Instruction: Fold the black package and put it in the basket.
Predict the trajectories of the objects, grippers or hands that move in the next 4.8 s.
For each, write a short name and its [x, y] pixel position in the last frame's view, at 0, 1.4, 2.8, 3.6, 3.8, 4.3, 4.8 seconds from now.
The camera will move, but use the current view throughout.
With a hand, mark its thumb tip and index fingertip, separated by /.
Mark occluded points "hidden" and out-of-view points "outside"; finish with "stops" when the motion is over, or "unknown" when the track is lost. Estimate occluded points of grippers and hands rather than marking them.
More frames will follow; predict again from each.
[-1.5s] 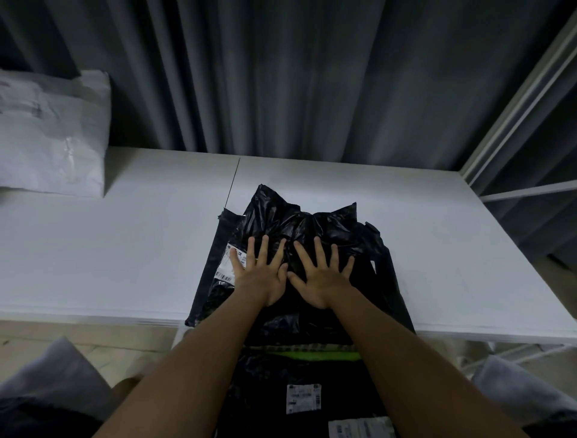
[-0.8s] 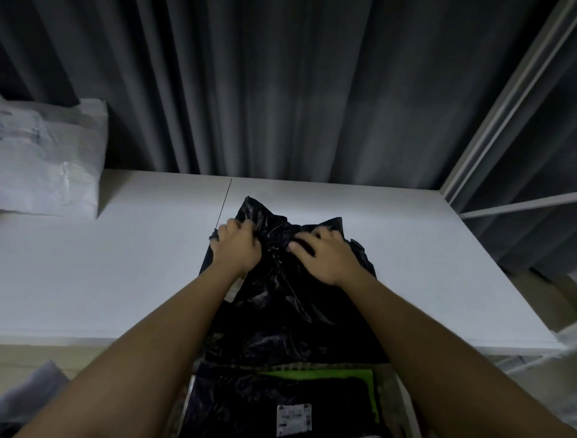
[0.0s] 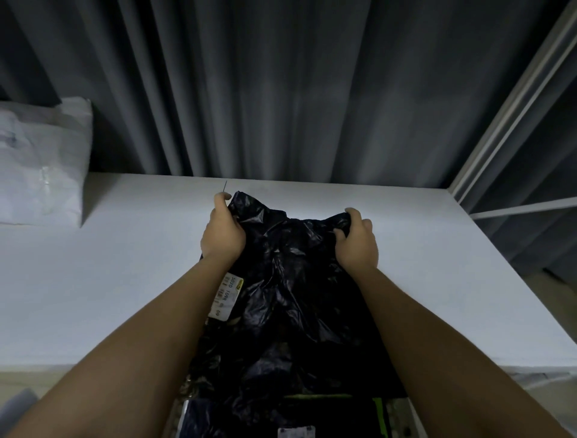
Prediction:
large black plastic package: [290, 298] [289, 295] [285, 298] [290, 291] [288, 284] stops
left hand: [228, 217]/[226, 196] [281, 230]/[268, 204] [278, 262]/[261, 238] [210, 339]/[247, 289] [241, 349]/[254, 306] [274, 301]/[270, 267] [274, 308]/[269, 273]
right hand: [339, 227]/[347, 208] [293, 231]/[298, 210] [276, 265]/[286, 237] [329, 342]/[283, 291] [301, 364]/[284, 308] [269, 304]/[282, 260] [269, 311]/[281, 269]

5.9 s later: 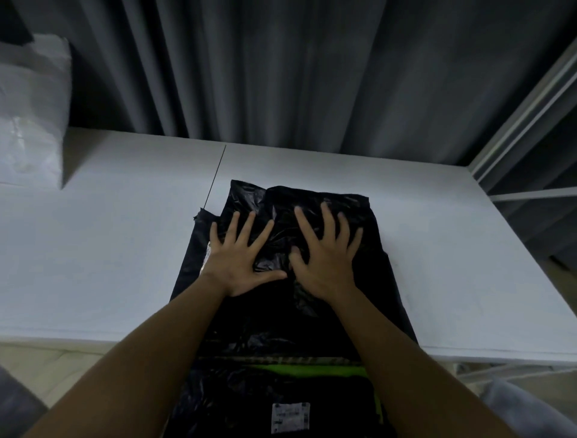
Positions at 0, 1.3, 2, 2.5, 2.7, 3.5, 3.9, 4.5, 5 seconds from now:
large black plastic package: [293, 271] [288, 273] [287, 272] [290, 272] [291, 272] [294, 274] [292, 324] outside outside
left hand: [285, 273]/[272, 217] [278, 233]/[269, 204] [291, 267]/[278, 228] [287, 283]/[273, 244] [285, 280]/[273, 245] [224, 253]/[184, 246] [211, 304]/[177, 293] outside outside/[177, 424]
right hand: [291, 246]/[300, 205] [275, 241]/[289, 204] [278, 241]/[291, 212] [297, 293]/[308, 251] [297, 301]/[309, 258] [354, 267]/[386, 249] [361, 318]/[390, 302] outside/[379, 433] outside/[386, 422]

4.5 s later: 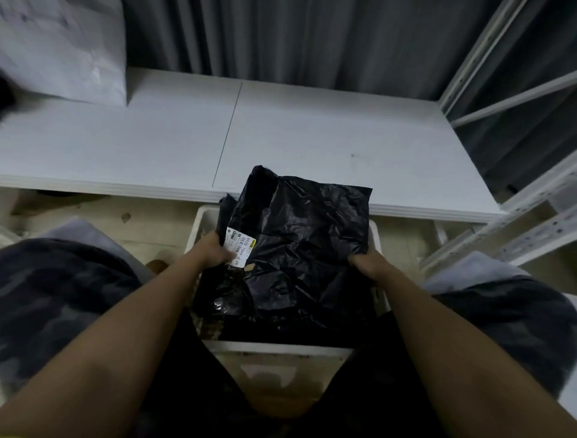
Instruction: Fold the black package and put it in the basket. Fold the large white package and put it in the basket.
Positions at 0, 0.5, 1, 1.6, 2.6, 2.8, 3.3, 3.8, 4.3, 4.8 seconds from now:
large black plastic package: [296, 253] [290, 285] [291, 300] [288, 309] [294, 276] stops
small black package labeled 2018: hidden hidden hidden hidden outside outside outside outside outside [226, 104]
left hand: [233, 258]/[229, 247] [233, 280]/[221, 257] [270, 317]/[286, 263] [261, 313]/[273, 272] [67, 111]/[66, 111] outside outside outside [3, 46]/outside [214, 133]/[176, 105]
right hand: [346, 254]/[349, 243] [344, 287]/[356, 251] [307, 322]/[293, 266] [300, 307]/[294, 272] [99, 118]/[109, 120] [13, 84]/[26, 87] outside outside [23, 5]/[11, 3] [271, 90]/[265, 85]

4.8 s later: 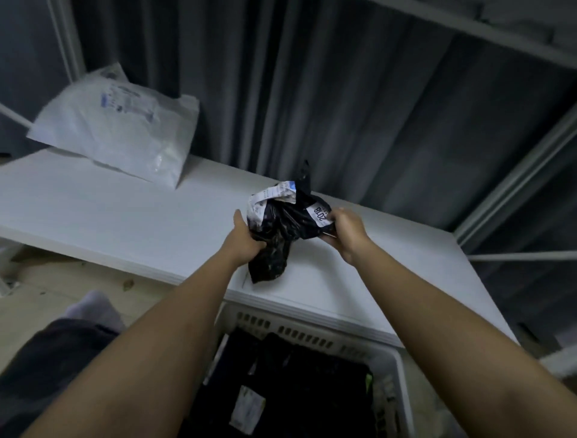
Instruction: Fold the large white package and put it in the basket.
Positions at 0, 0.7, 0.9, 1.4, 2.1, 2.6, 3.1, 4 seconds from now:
small black package labeled 2018: [284, 221] [326, 257] [332, 259] [329, 271] [320, 270] [314, 270] [313, 275] [325, 274]
left hand: [265, 244]/[235, 211] [298, 266]/[287, 253] [294, 258]/[283, 244] [281, 257]/[280, 245] [273, 255]/[267, 235] [311, 260]/[310, 241] [308, 266]/[307, 248] [262, 286]/[275, 273]
right hand: [329, 220]/[324, 214] [363, 261]/[367, 251] [379, 256]/[374, 264] [386, 290]/[386, 295] [302, 274]/[301, 251] [315, 264]/[315, 246] [312, 267]/[315, 250] [361, 312]/[355, 304]

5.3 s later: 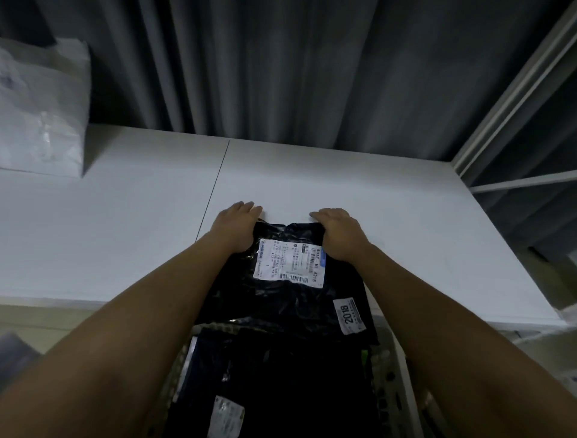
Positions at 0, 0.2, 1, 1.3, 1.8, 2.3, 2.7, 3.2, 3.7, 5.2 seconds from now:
small black package labeled 2018: [287, 280] [285, 287] [279, 274] [280, 277] [274, 280] [280, 273] [279, 264] [279, 259] [279, 264] [284, 378]
left hand: [253, 229]/[259, 203] [248, 226]/[250, 210] [274, 244]/[269, 221] [274, 252]/[262, 226] [252, 239]/[228, 220] [286, 243]/[273, 218] [282, 231]/[273, 210] [273, 291]/[268, 252] [212, 254]/[206, 235] [69, 233]/[80, 219]
right hand: [325, 234]/[313, 210] [324, 232]/[317, 217] [276, 248]/[276, 228] [279, 257]/[293, 231] [308, 256]/[323, 231] [297, 248]/[302, 219] [302, 258]/[315, 233] [301, 259]/[313, 233] [343, 262]/[348, 238] [126, 236]/[123, 237]

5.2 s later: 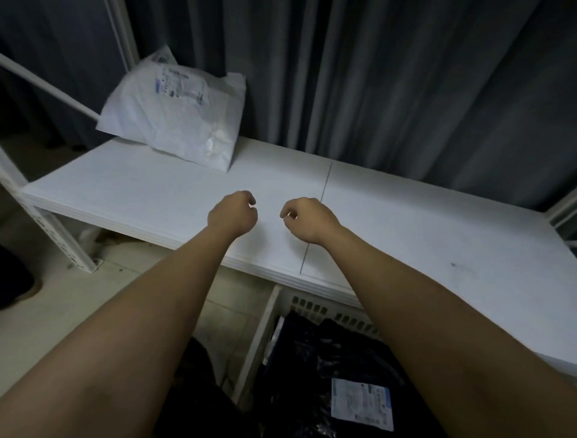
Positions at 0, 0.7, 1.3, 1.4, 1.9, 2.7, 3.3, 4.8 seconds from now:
large white plastic package: [176, 110] [176, 110] [212, 139] [234, 151] [350, 214] [363, 237] [358, 246] [348, 257]
left hand: [250, 206]/[251, 199] [200, 166]/[193, 152] [210, 171]/[201, 144] [224, 177]/[216, 151] [347, 189]/[339, 155] [406, 196]/[396, 158] [398, 216]/[394, 168] [382, 226]/[371, 192]
right hand: [288, 216]/[280, 216] [219, 154]/[230, 137] [252, 160]/[259, 150] [276, 172]/[283, 162] [428, 261]/[440, 232] [395, 215]/[413, 163] [391, 226]/[411, 176] [380, 225]/[390, 199]

